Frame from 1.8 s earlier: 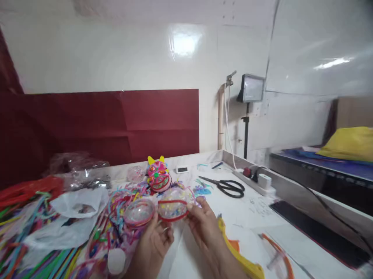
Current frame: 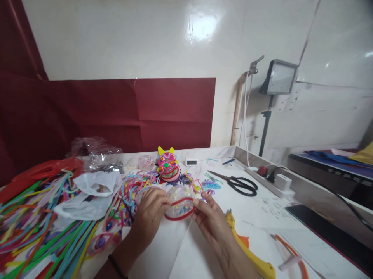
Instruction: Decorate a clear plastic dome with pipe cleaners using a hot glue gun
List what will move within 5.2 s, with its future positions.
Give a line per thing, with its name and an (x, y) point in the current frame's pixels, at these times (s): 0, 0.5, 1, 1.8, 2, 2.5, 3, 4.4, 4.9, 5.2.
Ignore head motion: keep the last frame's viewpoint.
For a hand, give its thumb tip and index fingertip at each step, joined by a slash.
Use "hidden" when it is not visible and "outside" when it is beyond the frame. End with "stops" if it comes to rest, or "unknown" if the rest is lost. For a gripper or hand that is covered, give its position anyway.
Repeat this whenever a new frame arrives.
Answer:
clear plastic dome with red pipe cleaner loop: (180, 203) (181, 204) (184, 200) (190, 195) (190, 195) (190, 192) (191, 191) (194, 188) (195, 189) (196, 191)
left hand: (166, 201)/(171, 206) (168, 203)/(172, 207) (166, 205)/(180, 201) (181, 211)/(189, 197) (181, 204)/(189, 196) (178, 195)/(187, 193) (177, 195)/(187, 195) (178, 193)/(184, 190) (180, 194)/(190, 194) (183, 196)/(195, 193)
right hand: (194, 199)/(202, 194) (195, 200)/(202, 194) (199, 197)/(205, 196) (203, 193)/(205, 190) (203, 192)/(206, 190) (204, 191)/(209, 189) (205, 191)/(208, 187) (211, 189)/(209, 183) stops

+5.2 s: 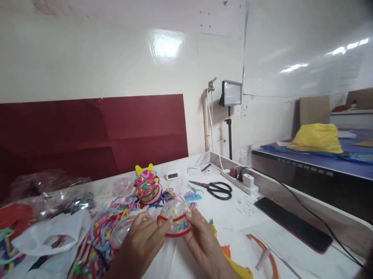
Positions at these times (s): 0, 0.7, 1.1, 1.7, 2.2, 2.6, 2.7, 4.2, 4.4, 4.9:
clear plastic dome with red pipe cleaner loop: (175, 219) (176, 223) (173, 224) (175, 218) (174, 220) (172, 222) (171, 222) (173, 225) (171, 229) (173, 243)
left hand: (161, 230)/(174, 222) (169, 245)/(176, 225) (169, 247)/(173, 225) (172, 241)/(171, 219) (170, 232)/(167, 220) (167, 234)/(164, 221) (167, 235)/(164, 222) (172, 243)/(171, 224) (169, 244)/(172, 227) (167, 245)/(171, 250)
right hand: (187, 213)/(188, 206) (188, 213)/(189, 207) (187, 214)/(185, 209) (186, 215)/(189, 207) (185, 217)/(190, 209) (181, 222)/(188, 213) (180, 222)/(188, 213) (177, 222)/(186, 212) (176, 225)/(186, 215) (174, 239)/(186, 226)

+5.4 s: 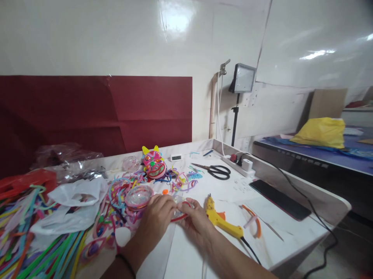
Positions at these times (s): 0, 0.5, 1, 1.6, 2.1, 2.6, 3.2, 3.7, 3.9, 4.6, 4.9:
left hand: (173, 206)/(177, 210) (177, 214)/(181, 212) (173, 216)/(181, 208) (171, 218)/(178, 208) (172, 218)/(179, 206) (173, 219)/(183, 205) (170, 218)/(180, 205) (171, 217)/(178, 206) (168, 220)/(179, 209) stops
right hand: (178, 203)/(188, 198) (180, 203)/(190, 201) (183, 200)/(190, 202) (193, 206)/(188, 207) (188, 204)/(183, 207) (186, 203)/(183, 208) (199, 203)/(192, 203) (194, 205)/(190, 208) stops

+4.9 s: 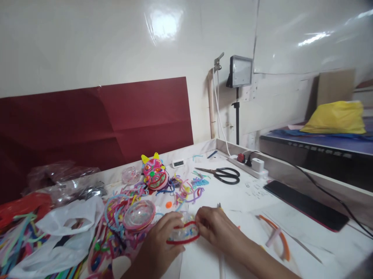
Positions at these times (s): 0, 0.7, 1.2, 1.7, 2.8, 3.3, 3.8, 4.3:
clear plastic dome with red pipe cleaner loop: (184, 230) (184, 229) (180, 225) (181, 225) (177, 227) stops
left hand: (173, 244)/(183, 227) (177, 241)/(185, 227) (175, 236)/(182, 226) stops
right hand: (202, 224)/(197, 229) (201, 223)/(196, 228) (207, 220)/(206, 225) (195, 218)/(192, 222) (182, 219)/(184, 225) (184, 220)/(183, 222) (182, 220)/(183, 225) (181, 224)/(183, 226)

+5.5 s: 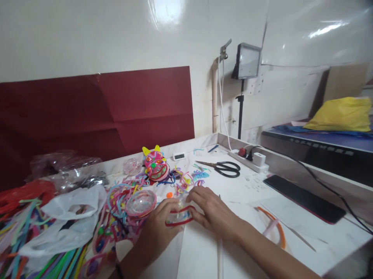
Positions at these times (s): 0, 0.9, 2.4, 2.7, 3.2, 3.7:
yellow hot glue gun: (230, 215) (230, 215) (230, 215) (230, 215) (230, 215) (222, 224)
left hand: (174, 223)/(182, 214) (176, 224)/(178, 212) (179, 216)/(177, 212) (179, 217)/(176, 212) (178, 217)/(178, 214) (179, 221)/(182, 217)
right hand: (191, 209)/(186, 206) (186, 222)/(183, 215) (203, 206)/(197, 205) (197, 204)/(196, 207) (197, 207)/(194, 206) (219, 211)/(217, 219)

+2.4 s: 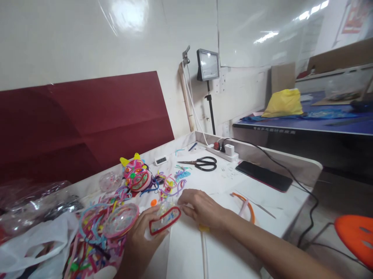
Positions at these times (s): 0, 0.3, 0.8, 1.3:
yellow hot glue gun: (203, 227) (203, 227) (203, 227) (195, 226)
right hand: (184, 208)/(179, 209) (179, 208)/(178, 211) (179, 211)/(177, 210) (199, 209)/(198, 217)

